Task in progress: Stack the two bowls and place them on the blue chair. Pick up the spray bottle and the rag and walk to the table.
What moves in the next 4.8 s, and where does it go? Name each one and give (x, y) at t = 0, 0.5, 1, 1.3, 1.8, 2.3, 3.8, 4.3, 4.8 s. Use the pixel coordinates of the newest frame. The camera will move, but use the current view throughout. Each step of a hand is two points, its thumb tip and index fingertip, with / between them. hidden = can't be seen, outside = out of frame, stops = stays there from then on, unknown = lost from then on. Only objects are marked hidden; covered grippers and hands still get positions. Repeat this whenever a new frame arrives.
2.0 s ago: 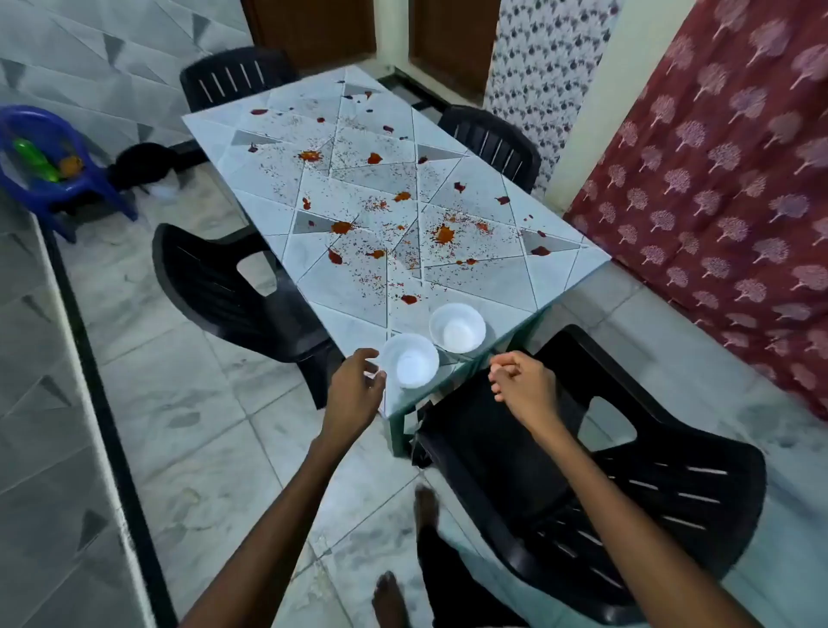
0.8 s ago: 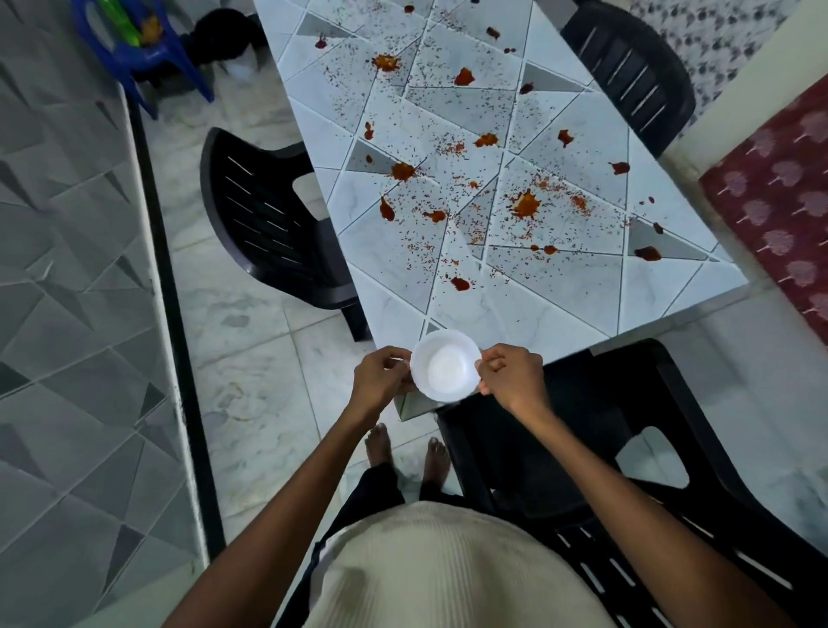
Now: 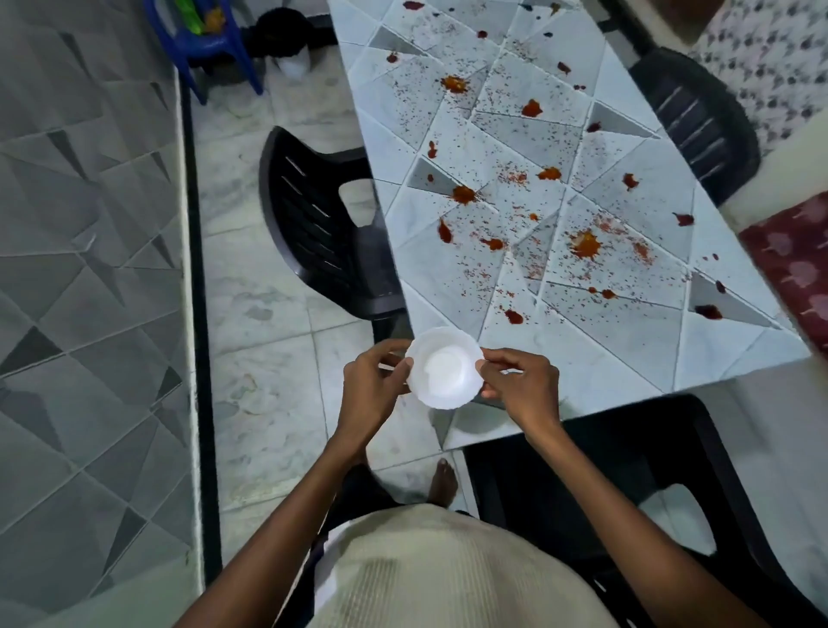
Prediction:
white bowl: (445, 368) (201, 290) (102, 190) (97, 95) outside outside (186, 27) stops
left hand: (408, 360)/(412, 346) (173, 290)/(176, 285) (80, 191)/(80, 191) (77, 99)/(75, 93) outside outside (173, 22)/(173, 23) (171, 17)/(172, 20) outside
right hand: (482, 367)/(482, 354) (251, 283)/(240, 268) (148, 180)/(143, 178) (138, 96)/(136, 93) outside outside (198, 27)/(199, 29) (197, 30)/(199, 32) (214, 16)/(224, 15)

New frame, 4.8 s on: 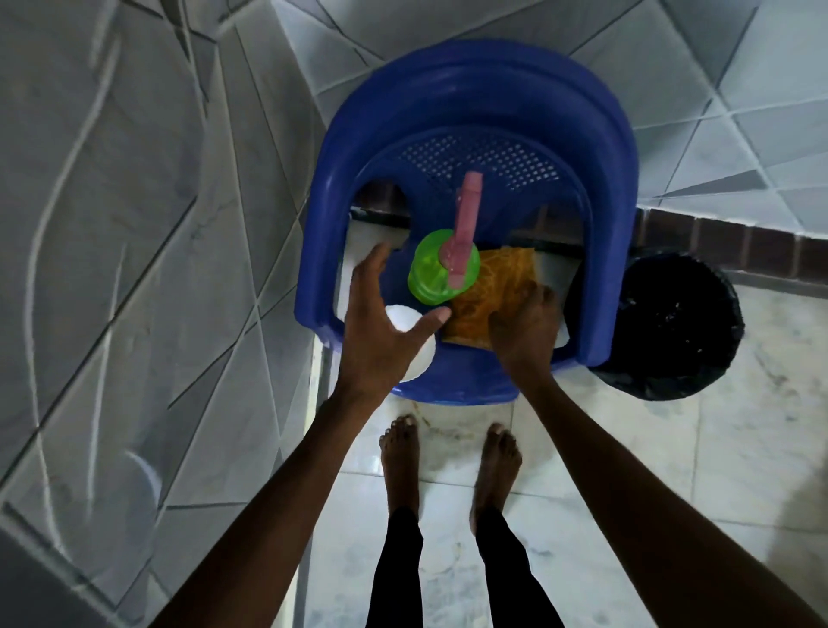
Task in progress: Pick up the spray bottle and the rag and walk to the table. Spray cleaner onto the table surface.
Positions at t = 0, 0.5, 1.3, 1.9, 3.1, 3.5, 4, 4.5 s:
orange rag: (492, 295) (487, 297) (515, 292) hidden hidden hidden hidden hidden
left hand: (445, 309)/(386, 247) (496, 246)/(469, 181) (490, 216)/(462, 183) unknown
right hand: (495, 315)/(521, 296) (502, 295)/(525, 286) (510, 289)/(515, 278) unknown

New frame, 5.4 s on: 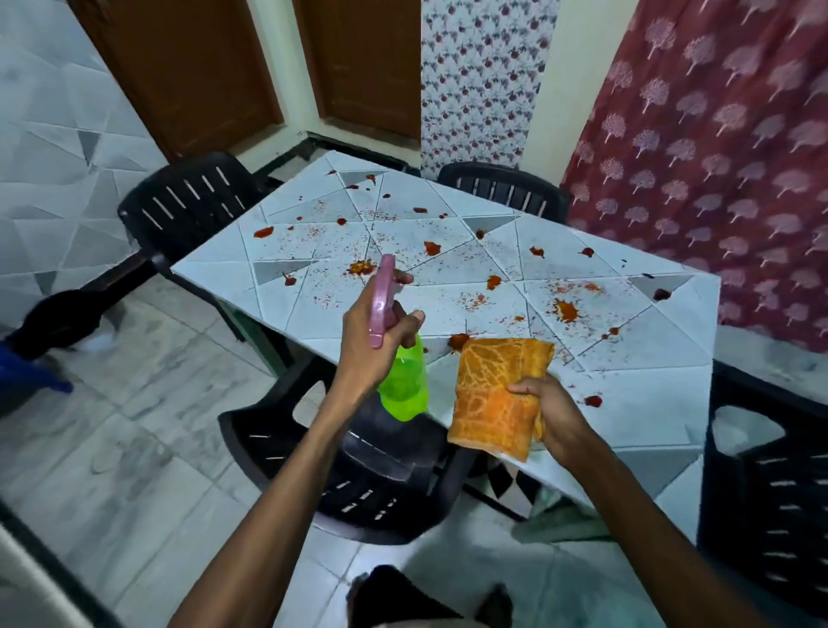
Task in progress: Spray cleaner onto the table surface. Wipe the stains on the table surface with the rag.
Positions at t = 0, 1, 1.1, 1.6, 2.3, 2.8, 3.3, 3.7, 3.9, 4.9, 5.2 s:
green spray bottle with pink trigger: (399, 356) (371, 218) (369, 205) (369, 186) (366, 202) stops
orange rag: (499, 395) (450, 253) (444, 247) (437, 236) (449, 235) (533, 276) (671, 320) (731, 286) (711, 286) (581, 291) (666, 307)
left hand: (420, 311)/(409, 278) (376, 170)/(370, 143) (373, 161)/(367, 127) (373, 141)/(372, 116) (372, 175)/(334, 161) (477, 277)/(479, 277) (609, 304)/(582, 286) (596, 290)/(567, 276) (590, 285)/(557, 280) (527, 313)/(518, 296) (550, 315)/(537, 302)
right hand: (505, 386)/(494, 373) (444, 245)/(445, 238) (438, 240)/(438, 235) (432, 229)/(432, 224) (445, 227)/(446, 222) (532, 262)/(531, 261) (670, 308)/(667, 306) (737, 278)/(729, 278) (712, 276)/(706, 277) (582, 285)/(574, 274) (665, 295)/(663, 289)

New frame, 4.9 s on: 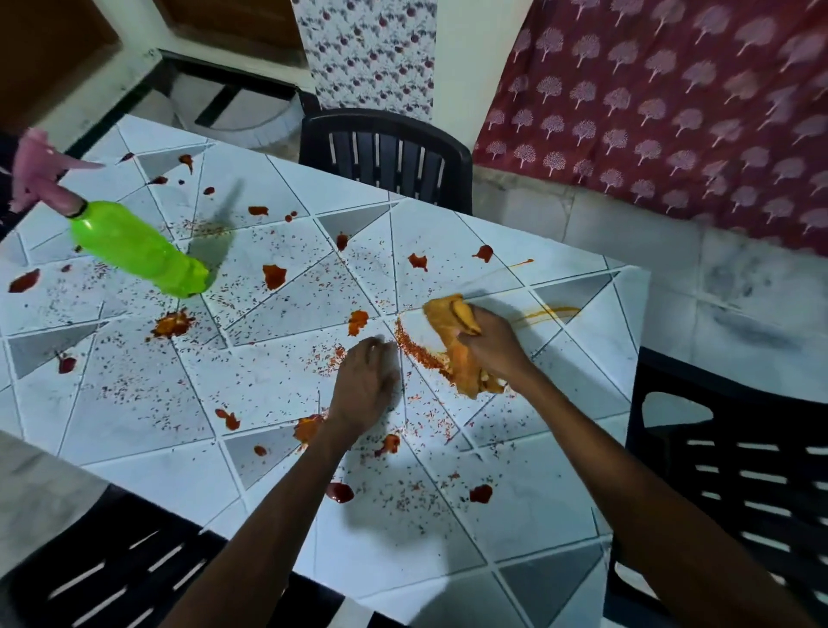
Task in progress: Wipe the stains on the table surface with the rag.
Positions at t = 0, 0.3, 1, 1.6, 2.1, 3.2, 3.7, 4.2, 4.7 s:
orange rag: (459, 343) (567, 363) (444, 369) (583, 371) (509, 425) (548, 515) (378, 426) (466, 487) (513, 565)
left hand: (393, 379)/(384, 349) (421, 383)/(406, 360) (388, 405)/(371, 372) (427, 418)/(417, 377) (421, 426)/(407, 388) (361, 424)/(356, 392) (326, 416)/(319, 391) (345, 441)/(335, 412) (349, 498)/(348, 464)
right hand: (460, 338)/(452, 315) (565, 350)/(565, 333) (437, 355)/(432, 350) (576, 360)/(576, 344) (506, 414)/(503, 395) (542, 501)/(548, 487) (371, 411)/(384, 391) (464, 475)/(466, 457) (508, 551)/(514, 531)

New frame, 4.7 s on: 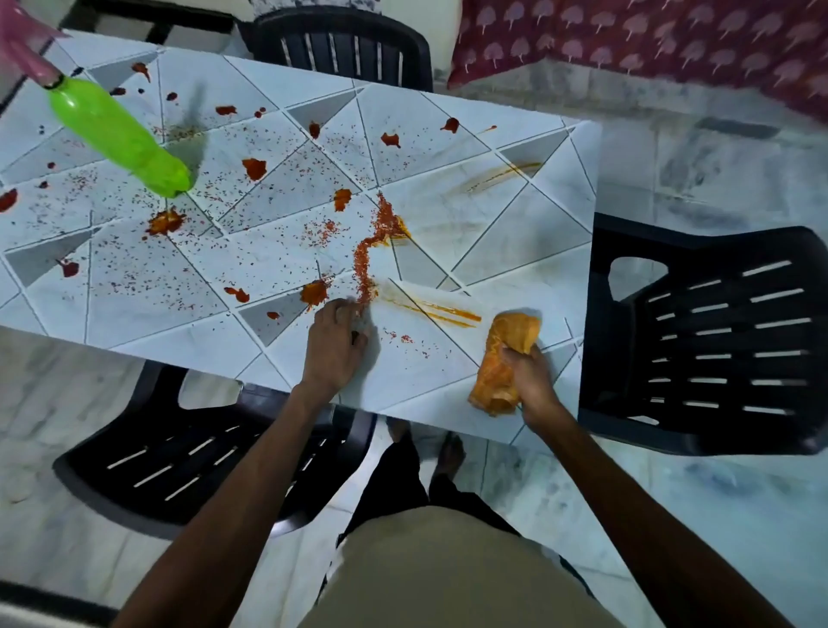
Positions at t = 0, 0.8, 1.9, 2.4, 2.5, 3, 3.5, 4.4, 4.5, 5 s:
orange rag: (505, 361) (316, 285) (328, 232) (357, 201) (400, 192) (412, 189) (312, 175) (537, 148) (527, 143) (384, 145)
left hand: (360, 334)/(355, 309) (251, 291)/(242, 274) (278, 249)/(276, 223) (281, 225)/(280, 211) (288, 205)/(284, 200) (308, 193)/(294, 178) (286, 182)/(289, 168) (380, 158)/(372, 143) (376, 160)/(367, 143) (327, 148)/(319, 141)
right hand: (500, 348)/(504, 339) (311, 269)/(327, 257) (323, 211)/(327, 207) (349, 185)/(352, 179) (391, 178)/(392, 171) (408, 168)/(412, 169) (304, 157)/(308, 156) (543, 130)/(546, 135) (528, 124)/(533, 128) (376, 125)/(379, 120)

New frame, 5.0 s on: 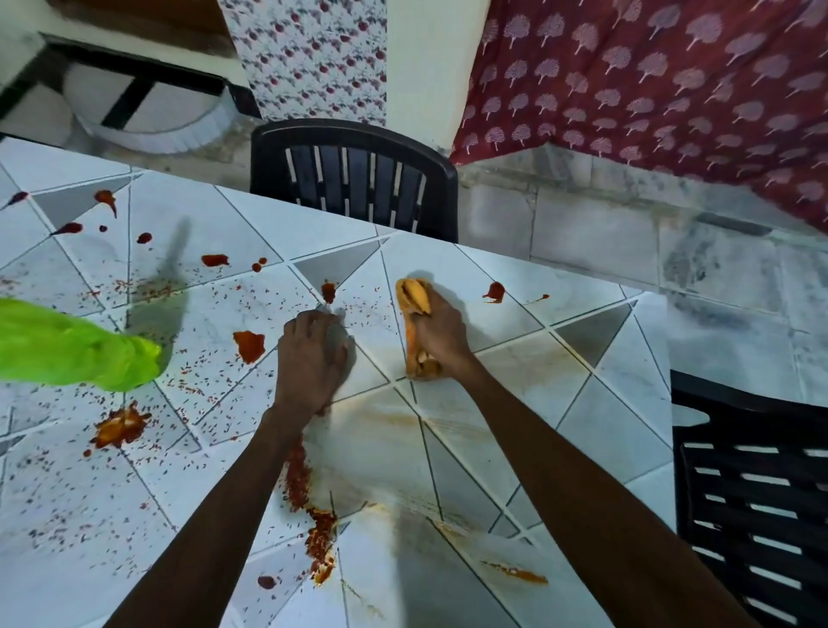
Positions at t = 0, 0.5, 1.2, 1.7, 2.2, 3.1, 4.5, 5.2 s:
orange rag: (418, 328) (410, 314) (341, 291) (341, 332) (365, 346) (413, 370) (273, 367) (375, 489)
left hand: (348, 341)/(335, 321) (320, 338)/(311, 319) (292, 341)/(281, 323) (258, 388)/(242, 365) (229, 435)/(197, 410) (241, 452)/(210, 424) (212, 455)/(179, 435) (211, 521)/(185, 488)
right hand: (410, 307)/(411, 293) (404, 293)/(405, 281) (324, 279)/(324, 274) (323, 314)/(325, 294) (351, 332)/(350, 327) (401, 356)/(408, 338) (250, 362)/(249, 342) (356, 467)/(366, 433)

